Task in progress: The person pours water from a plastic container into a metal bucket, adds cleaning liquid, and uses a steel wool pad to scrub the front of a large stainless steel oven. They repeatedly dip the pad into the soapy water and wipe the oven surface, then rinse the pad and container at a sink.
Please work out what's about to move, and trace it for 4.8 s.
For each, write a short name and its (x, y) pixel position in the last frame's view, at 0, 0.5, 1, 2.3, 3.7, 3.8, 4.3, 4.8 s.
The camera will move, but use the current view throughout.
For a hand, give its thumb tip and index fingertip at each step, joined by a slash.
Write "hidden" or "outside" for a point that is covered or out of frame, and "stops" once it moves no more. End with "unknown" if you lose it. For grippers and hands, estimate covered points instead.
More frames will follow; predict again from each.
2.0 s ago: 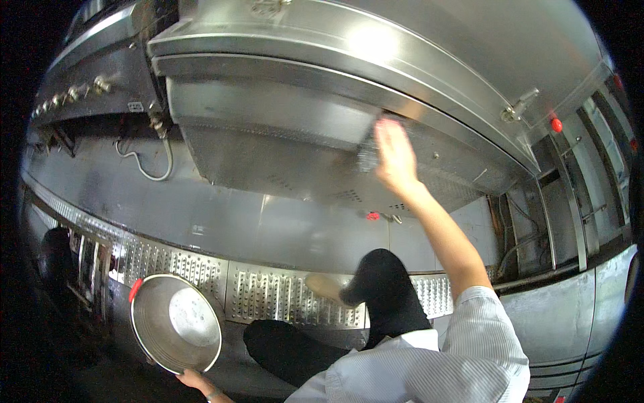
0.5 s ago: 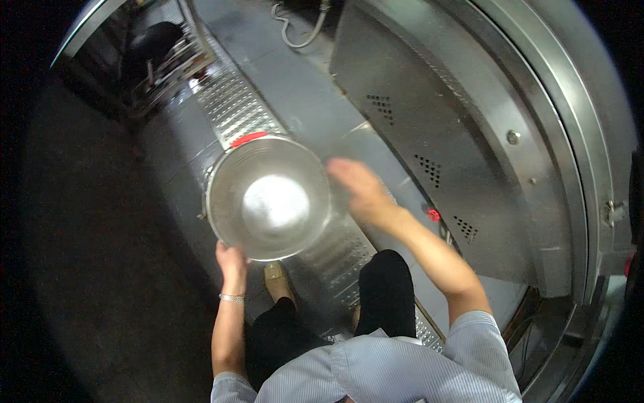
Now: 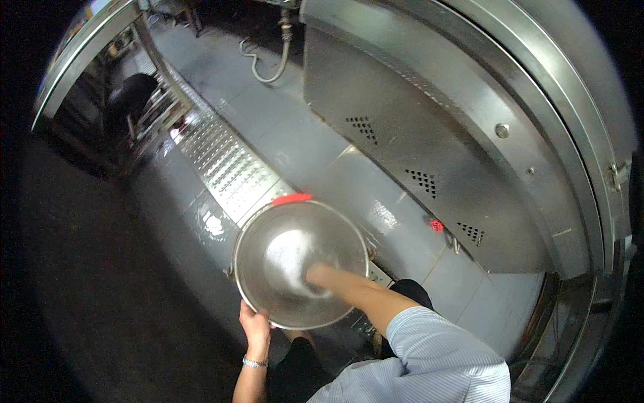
metal bucket with red handle grip: (301, 264) (287, 268) (282, 264) (264, 256) (256, 257) stops
steel wool pad: (310, 276) (455, 122) (537, 192) (558, 247) (547, 225) (569, 262) (555, 261) (560, 279)
left hand: (268, 310)/(260, 292) (254, 310)/(245, 291) (249, 301)/(242, 288) (227, 286)/(224, 277) (220, 285)/(216, 278) stops
right hand: (318, 276)/(318, 274) (448, 165)/(452, 143) (537, 205)/(545, 183) (551, 256)/(572, 252) (539, 237)/(566, 227) (559, 258)/(580, 259) (544, 256)/(557, 254) (557, 278)/(566, 272)

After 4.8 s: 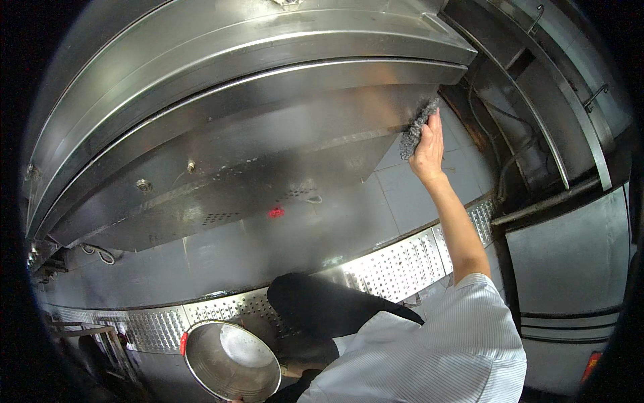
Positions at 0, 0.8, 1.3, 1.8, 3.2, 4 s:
metal bucket with red handle grip: (232, 362) (242, 357) (244, 353) (248, 349) (207, 345) (192, 349)
steel wool pad: (417, 129) (314, 138) (246, 159) (184, 185) (251, 335) (112, 228)
left hand: (242, 397)/(238, 394) (245, 393)/(235, 386) (245, 390)/(234, 385) (248, 389)/(236, 384) (231, 383)/(228, 377) (207, 389)/(204, 384)
right hand: (409, 135)/(415, 114) (312, 159)/(305, 143) (264, 176)/(252, 172) (209, 191)/(196, 190) (250, 332)/(247, 330) (120, 226)/(106, 221)

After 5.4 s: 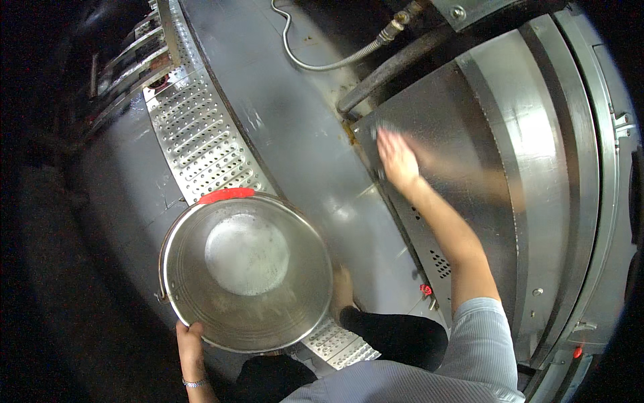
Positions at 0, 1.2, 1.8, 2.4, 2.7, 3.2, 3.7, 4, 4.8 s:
steel wool pad: (380, 138) (361, 136) (383, 174) (421, 127) (445, 175) (463, 195) (323, 140) (251, 249) (271, 225)
right hand: (391, 158)/(386, 138) (365, 162)/(359, 145) (390, 187)/(382, 170) (425, 153)/(420, 126) (448, 180)/(453, 155) (466, 204)/(477, 183) (341, 153)/(333, 131) (266, 250)/(255, 245) (306, 243)/(292, 229)

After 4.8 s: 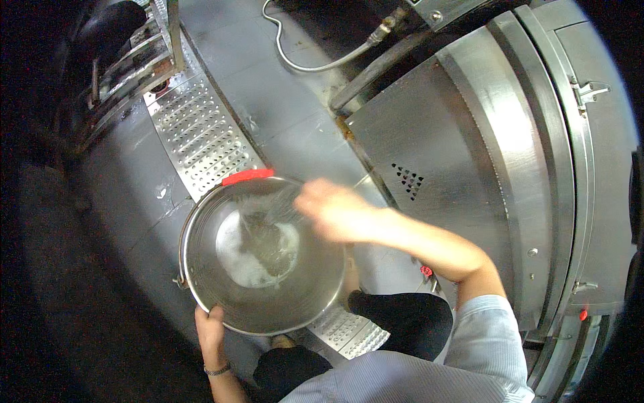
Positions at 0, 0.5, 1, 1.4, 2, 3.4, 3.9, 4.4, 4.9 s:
metal bucket with red handle grip: (265, 255) (262, 256) (261, 256) (261, 256) (253, 249) (281, 278) (281, 279) (275, 279) (270, 277)
steel wool pad: (287, 206) (413, 69) (415, 75) (466, 187) (395, 160) (272, 266) (257, 281) (315, 271) (464, 183)
left hand: (218, 310)/(218, 297) (215, 311)/(214, 297) (214, 313)/(211, 301) (213, 311)/(210, 299) (206, 303)/(204, 290) (270, 339)/(270, 332) (269, 340)/(272, 334) (264, 341)/(262, 332) (259, 339)/(256, 331)
right hand: (320, 220)/(307, 207) (422, 93)/(423, 71) (416, 98)/(421, 78) (465, 207)/(467, 194) (395, 175)/(394, 171) (275, 276)/(265, 254) (267, 282)/(252, 273) (335, 232)/(317, 255) (464, 197)/(465, 189)

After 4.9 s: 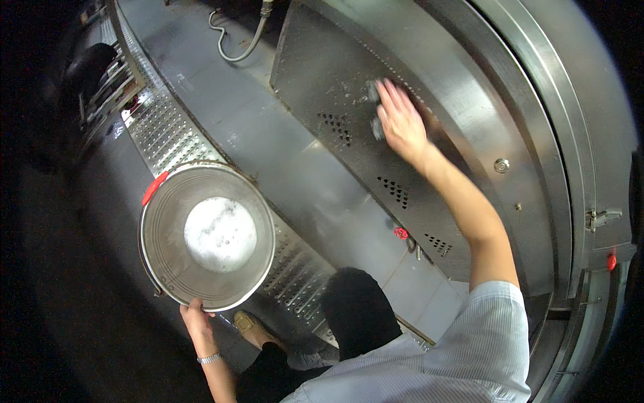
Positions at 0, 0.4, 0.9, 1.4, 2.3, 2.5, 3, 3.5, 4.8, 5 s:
steel wool pad: (378, 104) (389, 104) (399, 118) (401, 130) (420, 179) (411, 144) (392, 118) (357, 152) (344, 164) (313, 109)
right hand: (385, 119)/(384, 111) (402, 122)/(393, 98) (409, 132)/(407, 109) (409, 151)/(405, 129) (425, 195)/(415, 175) (419, 168)/(413, 144) (400, 152)/(389, 132) (365, 164)/(356, 150) (353, 178)/(346, 166) (326, 131)/(319, 119)

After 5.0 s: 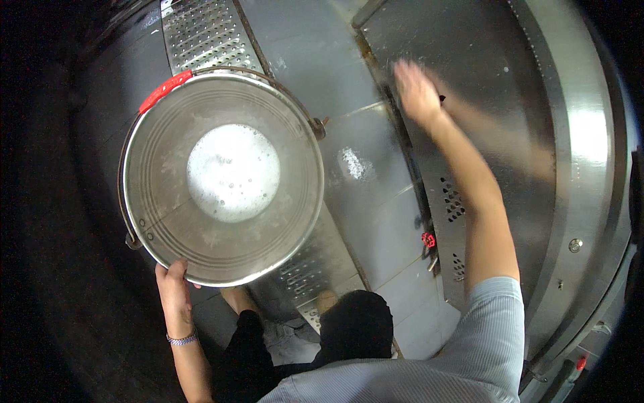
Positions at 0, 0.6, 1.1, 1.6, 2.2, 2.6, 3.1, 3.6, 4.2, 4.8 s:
metal bucket with red handle grip: (223, 178) (223, 179) (229, 185) (292, 284) (307, 305) stops
steel wool pad: (399, 69) (400, 66) (436, 238) (299, 266) (326, 315) (507, 197) (453, 249) (436, 215) (424, 137) (437, 256)
left hand: (181, 260)/(183, 252) (182, 260)/(185, 252) (196, 270)/(192, 257) (271, 344)/(267, 334) (292, 376)/(277, 365) (354, 383)/(340, 373) (389, 362)/(378, 353) (395, 355)/(388, 346) (390, 356)/(381, 347) (392, 357)/(382, 348)
right hand: (404, 100)/(401, 83) (405, 97)/(400, 80) (438, 249)/(432, 235) (313, 270)/(291, 255) (339, 324)/(326, 306) (500, 245)/(498, 223) (459, 257)/(455, 241) (439, 236)/(435, 223) (431, 167)/(425, 148) (442, 262)/(438, 248)

